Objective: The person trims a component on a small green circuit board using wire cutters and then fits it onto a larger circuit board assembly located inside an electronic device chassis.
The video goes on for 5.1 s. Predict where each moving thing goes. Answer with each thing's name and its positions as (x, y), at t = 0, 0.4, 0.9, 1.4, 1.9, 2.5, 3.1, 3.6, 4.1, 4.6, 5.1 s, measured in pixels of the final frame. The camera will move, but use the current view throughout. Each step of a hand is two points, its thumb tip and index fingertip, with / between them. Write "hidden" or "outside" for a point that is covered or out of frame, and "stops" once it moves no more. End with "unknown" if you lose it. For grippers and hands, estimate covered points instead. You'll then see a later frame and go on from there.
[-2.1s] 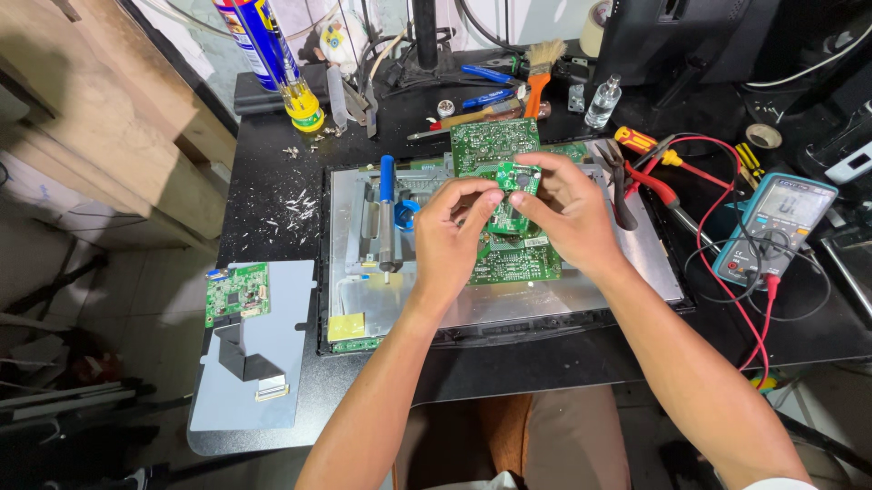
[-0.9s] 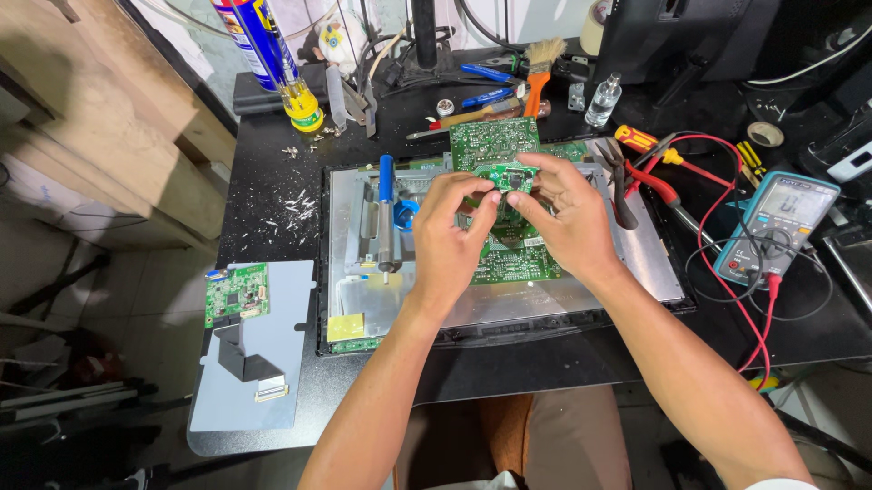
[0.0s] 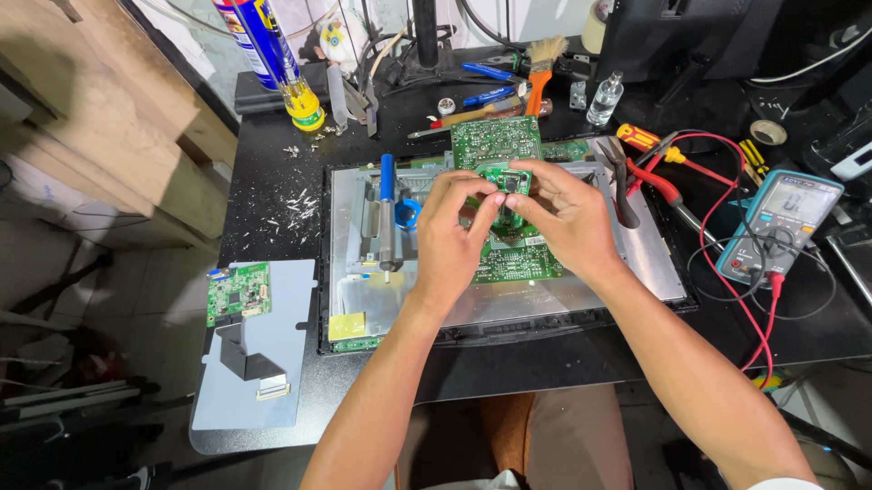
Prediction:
left hand: (501, 198)/(491, 188) (495, 193)/(472, 176) (492, 193)/(472, 192) (493, 193)/(477, 187) (485, 197)/(475, 180) (487, 199)/(473, 188) (492, 198)/(473, 194) (495, 195)/(475, 195) (494, 193)/(472, 195) (490, 195)/(490, 183) (494, 198)/(493, 182)
right hand: (510, 204)/(510, 164) (509, 206)/(508, 164) (510, 209)/(515, 172) (513, 203)/(518, 167) (511, 210)/(517, 203) (505, 213)/(518, 213) (511, 210)/(524, 194) (513, 203)/(525, 182) (515, 201)/(525, 184) (518, 194)/(521, 180) (519, 192)/(522, 175)

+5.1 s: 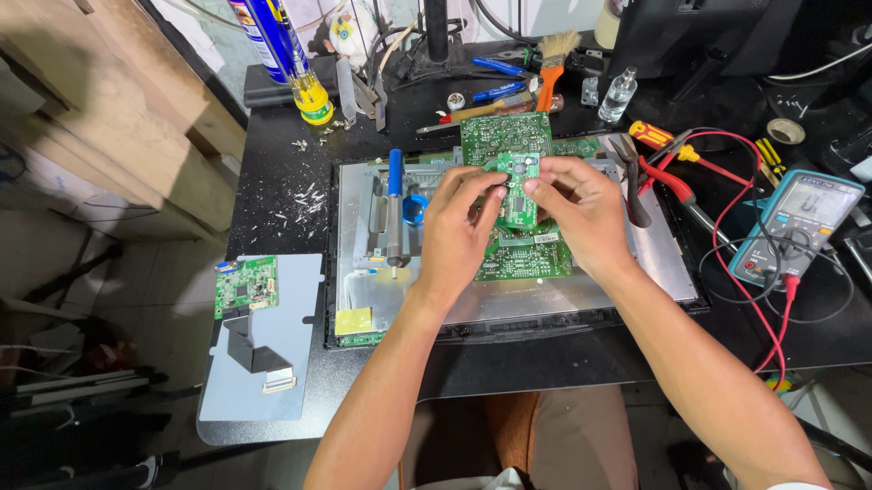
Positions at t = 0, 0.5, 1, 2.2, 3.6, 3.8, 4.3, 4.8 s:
small green circuit board: (518, 189) (515, 189) (519, 191) (599, 152) hidden hidden (613, 149) (613, 149)
red-handled wire cutters: (631, 161) (631, 161) (631, 161) hidden (704, 106) (692, 86) (530, 187) (522, 189)
left hand: (503, 192)/(503, 176) (507, 197)/(504, 174) (505, 196)/(505, 183) (497, 181)/(498, 170) (482, 171)/(483, 159) (485, 174)/(488, 159) (488, 181)/(490, 166) (492, 186)/(492, 174)
right hand: (528, 186)/(531, 170) (526, 189)/(529, 167) (525, 188)/(534, 166) (621, 140)/(622, 128) (702, 116)/(710, 99) (697, 99)/(684, 91) (559, 196)/(520, 193) (550, 203)/(507, 203)

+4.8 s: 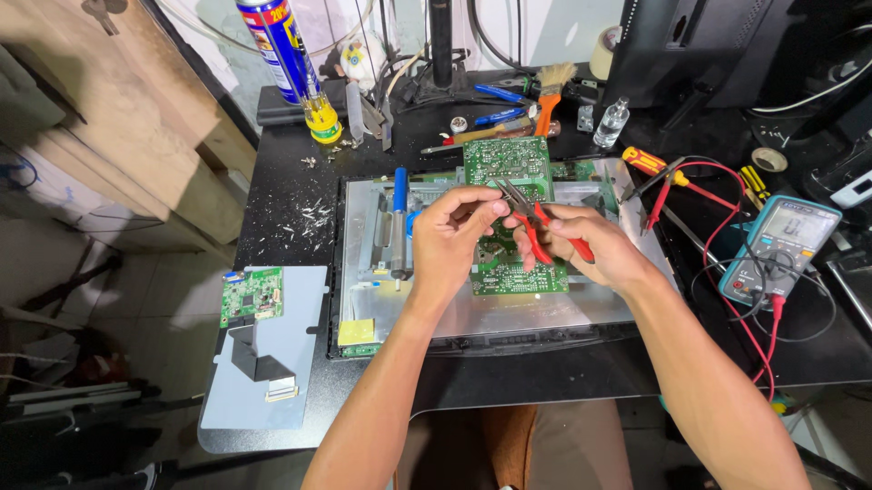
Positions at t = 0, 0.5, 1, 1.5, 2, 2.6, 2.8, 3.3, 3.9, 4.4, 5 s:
right hand: (552, 224)/(511, 224) (539, 227)/(521, 236) (535, 228)/(514, 230) (525, 230)/(527, 197) (529, 228)/(535, 192) (529, 222)/(536, 197) (529, 227)/(528, 215) (523, 229)/(521, 216) (524, 227)/(524, 214) (521, 231)/(529, 204) (526, 224)/(523, 208)

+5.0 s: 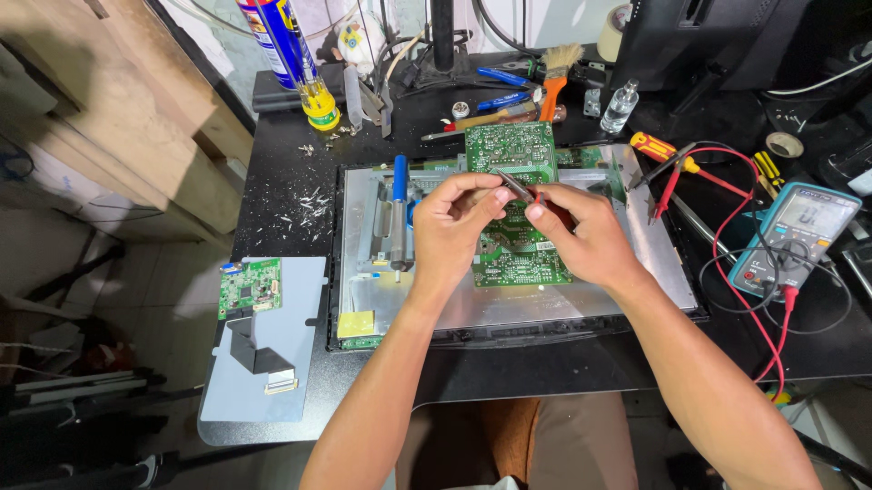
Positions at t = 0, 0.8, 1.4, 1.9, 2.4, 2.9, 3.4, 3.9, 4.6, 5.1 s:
left hand: (500, 197)/(499, 181) (506, 201)/(496, 175) (497, 193)/(490, 171) (490, 189)/(484, 170) (488, 191)/(482, 171) (488, 191)/(482, 173) (488, 190)/(483, 171) (491, 191)/(485, 173) stops
right hand: (529, 210)/(526, 194) (532, 213)/(529, 206) (536, 209)/(522, 224) (533, 212)/(512, 214) (537, 211)/(513, 213) (537, 210)/(513, 212) (536, 211)/(512, 213) (538, 210)/(513, 217) (547, 211)/(516, 230) (545, 210)/(513, 226)

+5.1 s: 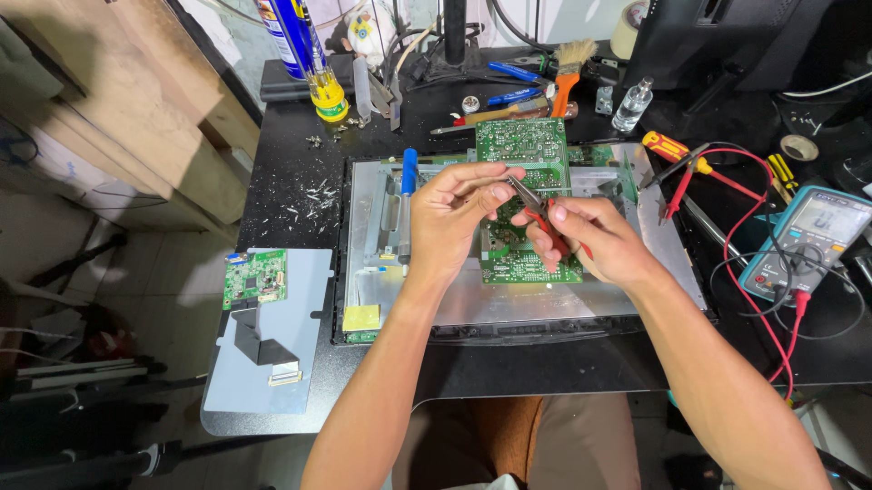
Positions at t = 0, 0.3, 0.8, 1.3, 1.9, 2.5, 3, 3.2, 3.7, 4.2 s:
small green circuit board: (629, 158) (629, 158) (629, 158) (629, 158) (629, 158) (629, 158) (629, 158) (632, 158) (638, 158) (599, 138)
red-handled wire cutters: (531, 200) (531, 202) (636, 170) (679, 165) (605, 195) (610, 183) (595, 194) (651, 222) stops
left hand: (504, 190)/(500, 169) (505, 190)/(502, 173) (483, 174)/(478, 153) (486, 172)/(495, 168) (496, 181)/(501, 172) (497, 183)/(504, 165) (497, 190)/(503, 176) (499, 192)/(505, 177) stops
right hand: (555, 208)/(521, 224) (557, 210)/(526, 227) (566, 198)/(554, 190) (558, 185)/(585, 158) (570, 192)/(582, 175) (580, 196)/(592, 175) (575, 201)/(578, 196) (612, 172)/(617, 162) (644, 174)/(650, 162) (627, 145)/(621, 141)

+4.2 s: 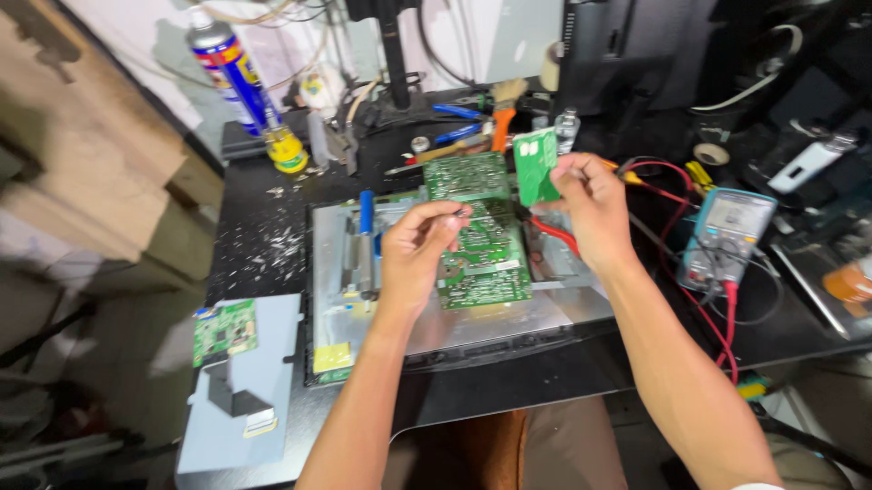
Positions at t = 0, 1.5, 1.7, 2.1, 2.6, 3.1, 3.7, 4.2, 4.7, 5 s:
small green circuit board: (535, 166) (480, 214) (478, 215) (476, 215) (474, 215) (474, 216) (474, 218) stops
left hand: (456, 221)/(458, 207) (463, 226)/(461, 210) (465, 226)/(461, 211) (465, 225)/(461, 211) (465, 228)/(458, 214) (465, 227)/(459, 215) (465, 233)/(463, 220) (479, 232)/(467, 216) stops
right hand: (562, 170)/(556, 167) (488, 230)/(496, 195) (487, 230)/(496, 195) (481, 232)/(491, 197) (480, 233)/(490, 197) (479, 234)/(488, 200) (478, 235)/(486, 209) (491, 224)/(489, 208) (487, 230)/(483, 200) (488, 230)/(485, 187)

